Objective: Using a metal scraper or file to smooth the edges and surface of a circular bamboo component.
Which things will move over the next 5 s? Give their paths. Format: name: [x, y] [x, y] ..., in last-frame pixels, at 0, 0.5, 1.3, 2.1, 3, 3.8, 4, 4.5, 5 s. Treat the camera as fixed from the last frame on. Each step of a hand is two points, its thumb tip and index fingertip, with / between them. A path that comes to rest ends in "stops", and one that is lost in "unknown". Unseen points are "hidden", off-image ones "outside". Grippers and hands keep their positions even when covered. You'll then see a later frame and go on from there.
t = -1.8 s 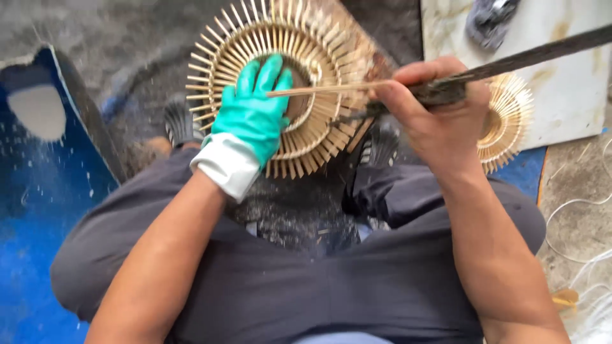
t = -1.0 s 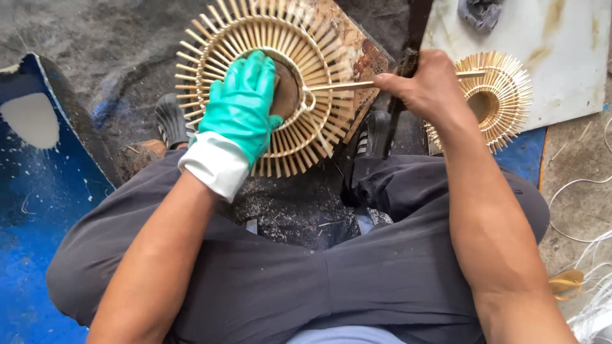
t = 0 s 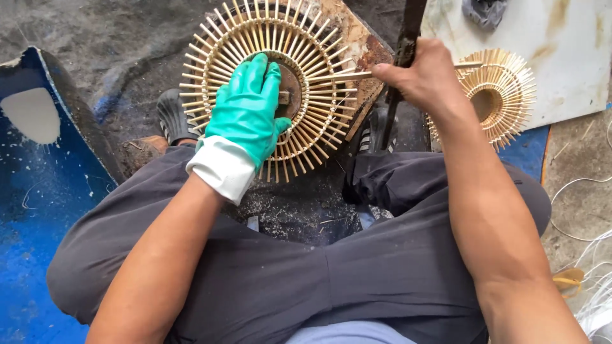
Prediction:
large spoked bamboo ring: [269, 90] [267, 88] [265, 90] [259, 91] stops
long dark metal scraper blade: [404, 59] [419, 53] [411, 58] [437, 68] [399, 57] [399, 60] [398, 58] [386, 210] [375, 211]
thin bamboo stick: [394, 73] [404, 70] [398, 71] [347, 84] [385, 74] [385, 80] [383, 82] [353, 177] [351, 178]
left hand: [289, 125]/[272, 64] [281, 121]/[269, 72] [284, 125]/[276, 73] [276, 122]/[259, 65] [281, 124]/[263, 66] [282, 124]/[262, 65] [282, 125]/[262, 66] [280, 119]/[265, 68] [278, 120]/[270, 73]
right hand: [378, 70]/[394, 72] [389, 70]/[401, 69] [381, 72]/[395, 73] [357, 74]/[367, 70] [369, 71]/[382, 72] [368, 80]/[386, 78] [367, 83]/[383, 82] [366, 160]/[361, 181] [353, 169]/[351, 189]

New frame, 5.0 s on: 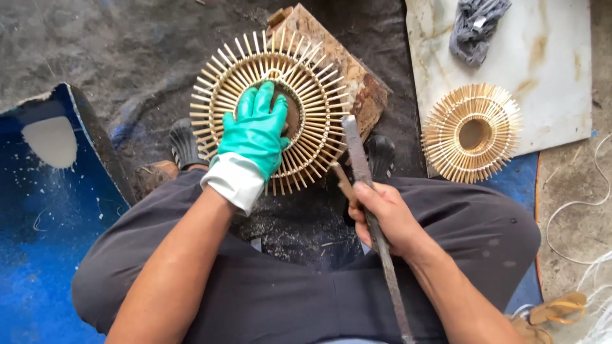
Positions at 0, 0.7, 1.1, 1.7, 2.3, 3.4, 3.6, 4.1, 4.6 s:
long dark metal scraper blade: [377, 227] [408, 108] [399, 116] [397, 102] [396, 103] [458, 127] [462, 121] [450, 80] [397, 91]
thin bamboo stick: [354, 196] [397, 117] [383, 117] [392, 106] [392, 106] [380, 110] [401, 98] [426, 83] [389, 100]
left hand: [286, 142]/[280, 99] [289, 136]/[276, 86] [287, 139]/[279, 89] [296, 144]/[277, 90] [292, 143]/[287, 99] [284, 141]/[293, 104] [286, 143]/[294, 110] [297, 144]/[282, 97] [292, 143]/[290, 100]
right hand: [356, 187]/[355, 207] [383, 109]/[402, 108] [373, 111]/[391, 122] [374, 101]/[403, 110] [373, 102]/[396, 108] [381, 102]/[391, 105] [387, 95]/[401, 97] [413, 76]/[427, 75] [366, 103]/[383, 101]

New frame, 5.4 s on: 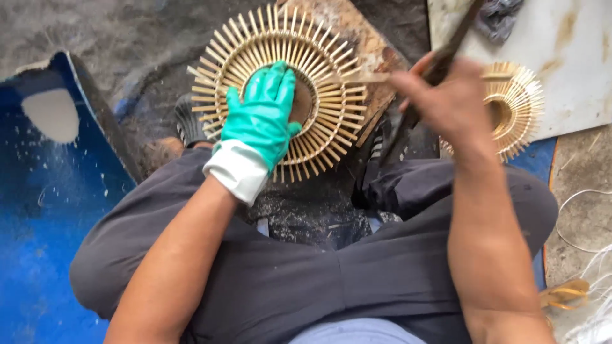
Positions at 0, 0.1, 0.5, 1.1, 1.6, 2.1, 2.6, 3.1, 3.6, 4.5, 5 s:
large spoked bamboo ring: [278, 94] [277, 91] [282, 97] [292, 98] [288, 91] [254, 36] [263, 107] [268, 87] [266, 84] [256, 86] [270, 85]
long dark metal scraper blade: [435, 73] [456, 63] [476, 57] [446, 53] [408, 55] [470, 124] [383, 118] [375, 96] [375, 90] [399, 164] [392, 194]
thin bamboo stick: [421, 77] [408, 52] [405, 34] [403, 47] [377, 63] [369, 60] stops
left hand: [296, 129]/[287, 73] [296, 127]/[288, 73] [288, 130]/[295, 80] [224, 107]/[192, 81] [217, 106]/[199, 88] [208, 142]/[204, 150] [299, 178]/[299, 176] [221, 125]/[169, 96] [286, 118]/[269, 60] [286, 119]/[254, 45] [284, 111]/[284, 53]
right hand: [390, 80]/[403, 86] [398, 58]/[410, 62] [410, 44]/[425, 44] [411, 50]/[414, 65] [379, 72]/[384, 67] [458, 101]/[429, 94] [358, 104]/[357, 105] [343, 100]/[347, 88] [342, 95]/[347, 85] [388, 159]/[406, 126] [393, 173]/[403, 150]

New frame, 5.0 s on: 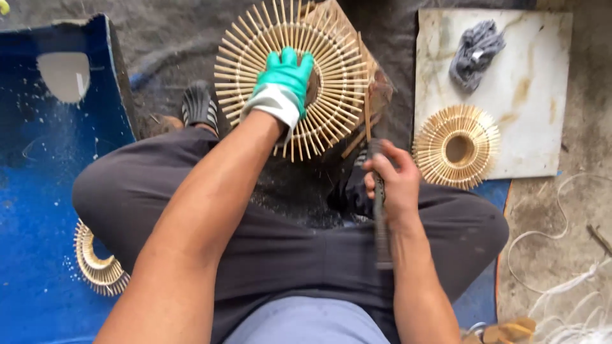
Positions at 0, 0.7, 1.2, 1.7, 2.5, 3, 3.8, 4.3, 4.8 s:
long dark metal scraper blade: [380, 182] [379, 171] [375, 171] [375, 173] [370, 176] [369, 174] [375, 170] stops
left hand: [297, 103]/[307, 58] [297, 107]/[315, 66] [312, 117]/[307, 49] [302, 124]/[313, 55] [315, 109]/[316, 56] [309, 104]/[319, 63] [318, 112]/[309, 52] [308, 113]/[316, 54] [318, 107]/[319, 57]
right hand: [383, 160]/[391, 146] [377, 152]/[379, 139] [378, 159]/[381, 146] [371, 156]/[370, 144] [367, 158]/[368, 146] [372, 157]/[373, 146] [372, 155]/[372, 143] [375, 153]/[380, 139] [374, 150]/[377, 135]

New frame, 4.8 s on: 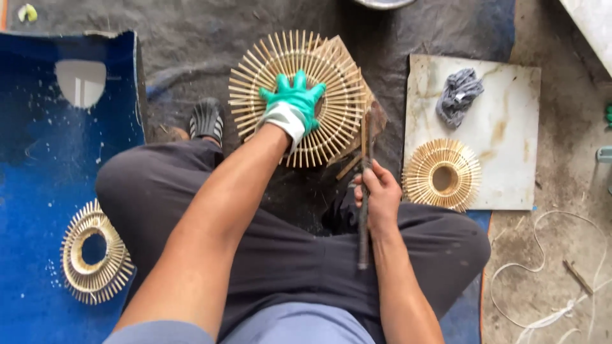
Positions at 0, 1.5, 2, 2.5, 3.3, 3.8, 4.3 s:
left hand: [318, 125]/[323, 82] [309, 127]/[318, 77] [304, 129]/[320, 79] [308, 129]/[315, 76] [311, 129]/[319, 81] [304, 128]/[312, 74] [313, 128]/[316, 80]

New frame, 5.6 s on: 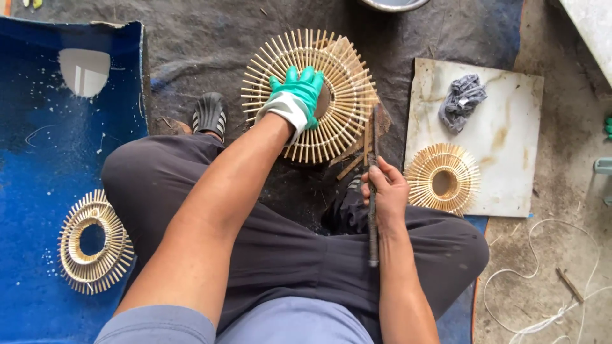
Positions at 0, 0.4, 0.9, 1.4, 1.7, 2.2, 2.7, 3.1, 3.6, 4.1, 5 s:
long dark metal scraper blade: [374, 183] [373, 185] [377, 190] [357, 211] [351, 215] [351, 215] [351, 215] [351, 215] [351, 215] [349, 213] [374, 186]
left hand: [316, 129]/[321, 74] [317, 123]/[324, 79] [317, 125]/[327, 81] [317, 125]/[326, 80] [317, 126]/[326, 78] [318, 122]/[330, 89] [320, 123]/[320, 75] [319, 125]/[321, 78] [318, 124]/[323, 78] [319, 131]/[323, 81] [318, 125]/[329, 77]
right hand: [370, 169]/[374, 156] [371, 170]/[375, 160] [374, 173]/[376, 162] [349, 187]/[356, 176] [367, 136]/[363, 141] [366, 122]/[357, 127] [362, 127]/[358, 130] [361, 124]/[352, 132] [367, 117]/[358, 127] [340, 193]/[348, 179] [378, 173]/[380, 163]

